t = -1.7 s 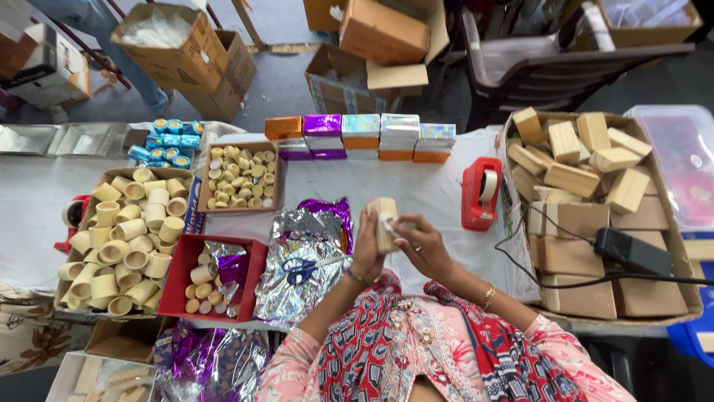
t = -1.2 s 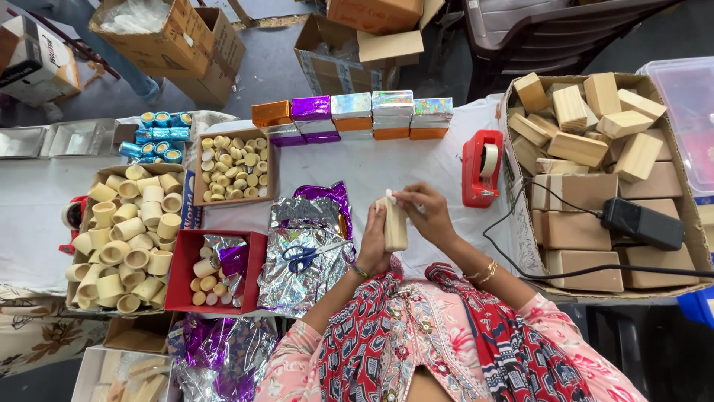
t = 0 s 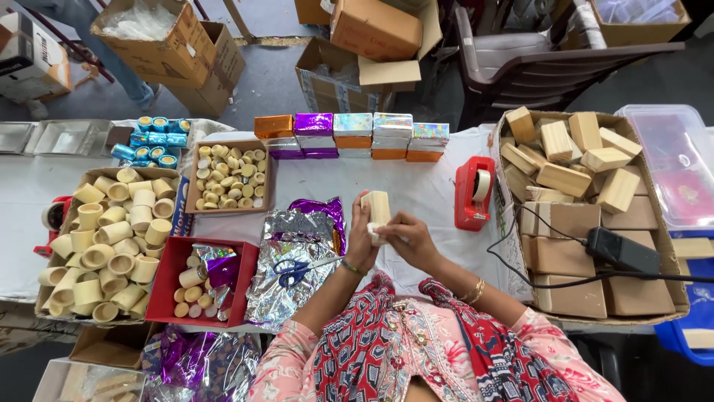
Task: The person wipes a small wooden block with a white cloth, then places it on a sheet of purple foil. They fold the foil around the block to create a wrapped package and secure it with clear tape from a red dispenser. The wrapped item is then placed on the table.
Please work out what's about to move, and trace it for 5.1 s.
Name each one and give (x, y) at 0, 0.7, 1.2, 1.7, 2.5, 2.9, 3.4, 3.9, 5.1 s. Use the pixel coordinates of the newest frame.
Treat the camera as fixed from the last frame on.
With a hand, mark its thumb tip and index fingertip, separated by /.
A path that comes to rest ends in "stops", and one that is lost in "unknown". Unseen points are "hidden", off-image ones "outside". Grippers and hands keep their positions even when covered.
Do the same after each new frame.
wooden block box with swivel lid: (378, 213) (383, 225) (395, 239) (397, 234) (388, 241) (388, 237) (379, 230) (373, 227) (368, 215)
small white cloth: (376, 233) (378, 214) (383, 214) (394, 200) (382, 214) (382, 208) (391, 220) (369, 225) (374, 230)
left hand: (363, 204)/(368, 191) (367, 214)/(374, 200) (380, 220)/(382, 207) (385, 218)/(390, 206) (377, 226)/(381, 215) (375, 220)/(383, 212) (374, 221)/(378, 213) (383, 233)/(381, 213) (351, 220)/(364, 210)
right hand: (389, 233)/(381, 226) (385, 226)/(371, 209) (386, 216)/(374, 197) (397, 205)/(388, 184) (385, 217)/(377, 199) (388, 212)/(379, 195) (390, 234)/(390, 216) (379, 227)/(377, 199) (378, 237)/(370, 214)

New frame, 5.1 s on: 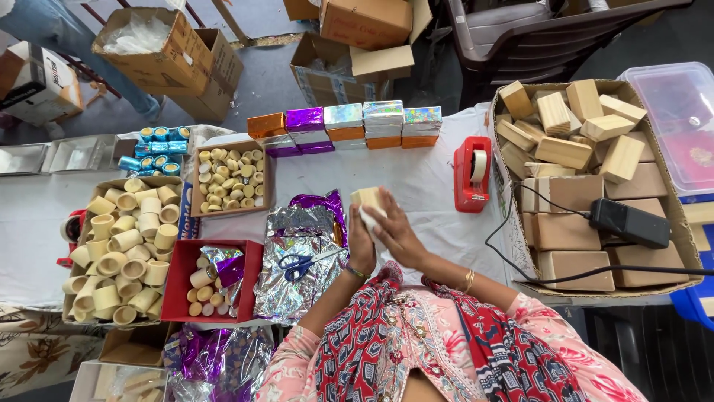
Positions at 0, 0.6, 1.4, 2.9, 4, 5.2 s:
wooden block box with swivel lid: (367, 204) (379, 215) (364, 204) (370, 205) (386, 216) (386, 223)
small white cloth: (371, 219) (386, 192) (382, 217) (385, 236) (392, 204) (375, 188)
left hand: (350, 211)/(363, 200) (378, 211)/(369, 193) (363, 199)/(356, 189) (370, 207)/(361, 190) (373, 214)/(372, 196) (377, 212)/(383, 198)
right hand: (376, 225)/(366, 203) (385, 194)/(379, 178) (384, 211)/(380, 189) (382, 205)/(374, 188) (380, 202)/(374, 193) (377, 194)/(373, 165)

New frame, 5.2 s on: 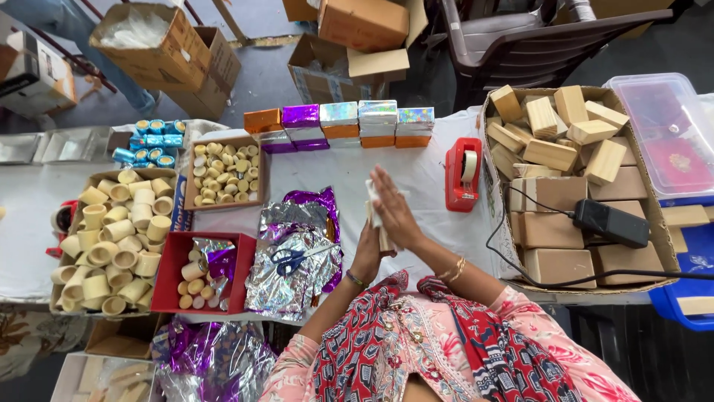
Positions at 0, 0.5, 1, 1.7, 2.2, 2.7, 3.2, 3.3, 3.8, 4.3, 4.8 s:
wooden block box with swivel lid: (383, 232) (387, 239) (368, 220) (367, 218) (367, 217) (375, 212) (370, 211) (353, 212) (348, 221) stops
small white cloth: (373, 197) (383, 214) (371, 207) (374, 202) (374, 200) (397, 196) (391, 210) (373, 233) (396, 212) (386, 200) (360, 243)
left hand: (375, 221)/(380, 208) (396, 246)/(397, 233) (365, 212)/(366, 218) (363, 215)/(365, 205) (359, 211)/(364, 204) (385, 227)/(357, 195) (372, 213)/(354, 210) (346, 203)/(345, 205) (345, 228)/(349, 199) (356, 214)/(353, 210) (353, 214)/(362, 219)
right hand: (375, 202)/(372, 174) (383, 200)/(378, 209) (383, 200)/(371, 202) (378, 206)/(370, 199) (378, 205)/(369, 201) (392, 187)/(387, 196) (390, 210)/(389, 206) (361, 228)/(372, 218) (385, 219)/(379, 211) (399, 194)/(390, 189) (365, 241)/(352, 232)

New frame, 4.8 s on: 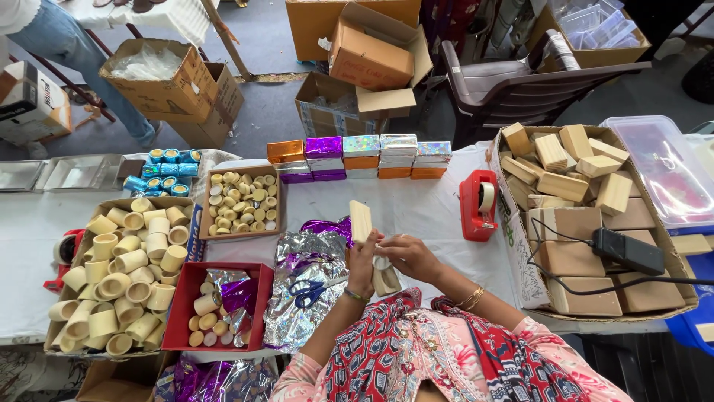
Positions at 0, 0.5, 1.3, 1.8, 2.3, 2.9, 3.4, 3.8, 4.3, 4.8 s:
wooden block box with swivel lid: (369, 243) (393, 246) (382, 235) (363, 235) (385, 231) (394, 232) (406, 240) (400, 238) (383, 241) (380, 240)
small white cloth: (382, 260) hidden hidden (385, 247) (394, 265) hidden hidden hidden (400, 275) hidden
left hand: (372, 231)/(380, 237) (409, 244)/(393, 237) (393, 229)/(396, 234) (364, 220)/(370, 222) (405, 231)/(398, 227) (411, 239)/(396, 236) (417, 248)/(404, 238) (405, 245)/(396, 241) (395, 236)/(397, 235) (392, 234)/(393, 235)
right hand: (386, 258)/(374, 249) (391, 253)/(388, 245) (395, 259)/(393, 252) (398, 257)/(394, 249) (398, 267)/(395, 258) (401, 269)/(397, 264) (395, 266)/(393, 257) (395, 268)/(391, 262) (400, 259)/(398, 252) (397, 261)/(395, 255)

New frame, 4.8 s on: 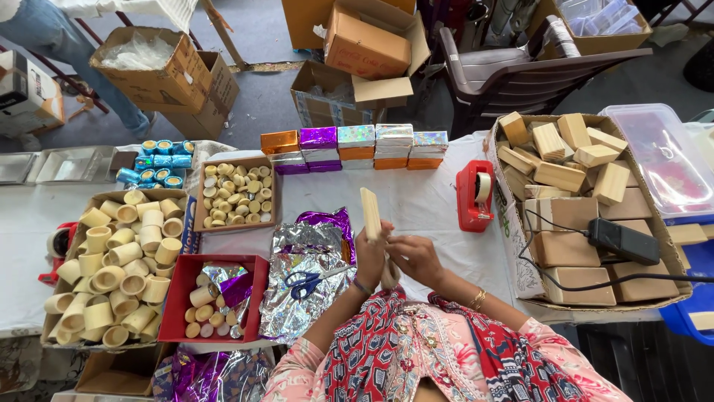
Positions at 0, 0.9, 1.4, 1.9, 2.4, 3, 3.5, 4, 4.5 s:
wooden block box with swivel lid: (376, 232) (415, 249) (370, 231) (375, 240) (374, 257) (372, 245) stops
small white cloth: hidden hidden (441, 251) (462, 250) stops
small round wooden lids: hidden hidden hidden hidden hidden hidden hidden (240, 198) (383, 253)
left hand: (388, 227)/(389, 227) (424, 258)/(407, 241) (367, 218)/(370, 218) (377, 239)/(375, 232) (304, 230)/(293, 224) (256, 200)/(244, 191) (255, 197)/(250, 194) (249, 198)/(242, 192) (386, 256)/(385, 250)
right hand: (393, 253)/(391, 248) (404, 251)/(400, 246) (434, 255)/(435, 241) (397, 262)/(397, 235) (394, 263)/(388, 234) (398, 278)/(389, 264) (397, 265)/(390, 257) (398, 266)/(393, 259) (393, 266)/(386, 260)

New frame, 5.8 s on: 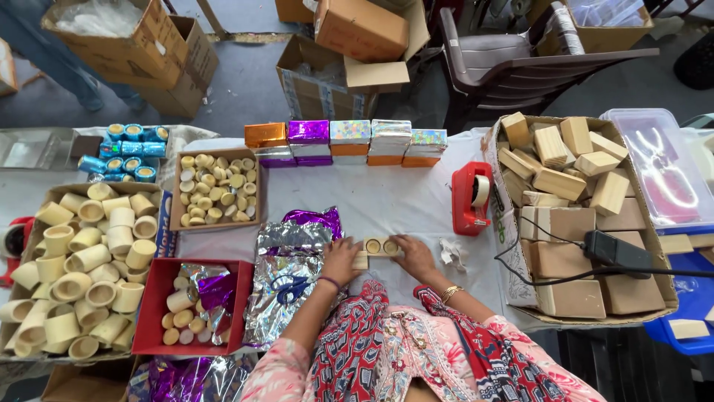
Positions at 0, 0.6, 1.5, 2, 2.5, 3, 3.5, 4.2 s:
wooden block box with swivel lid: (375, 250) (385, 239) (383, 234) (379, 227) stops
blue-handled scissors: (297, 287) (297, 287) (297, 287) (297, 287) (297, 287) (297, 287) (331, 268) (314, 247)
left hand: (360, 273)/(362, 241) (383, 245)/(374, 216) (378, 246)/(375, 231) (384, 299)/(397, 283) (311, 269)/(311, 259) (293, 263)/(285, 256) (292, 258)/(292, 254) (294, 263)/(292, 263)
right hand: (391, 258)/(390, 237) (390, 259)/(392, 225) (390, 264)/(397, 234) (391, 310)/(388, 289) (378, 285)/(375, 282) (333, 282)/(323, 267) (361, 275)/(358, 274) (339, 265)/(333, 259)

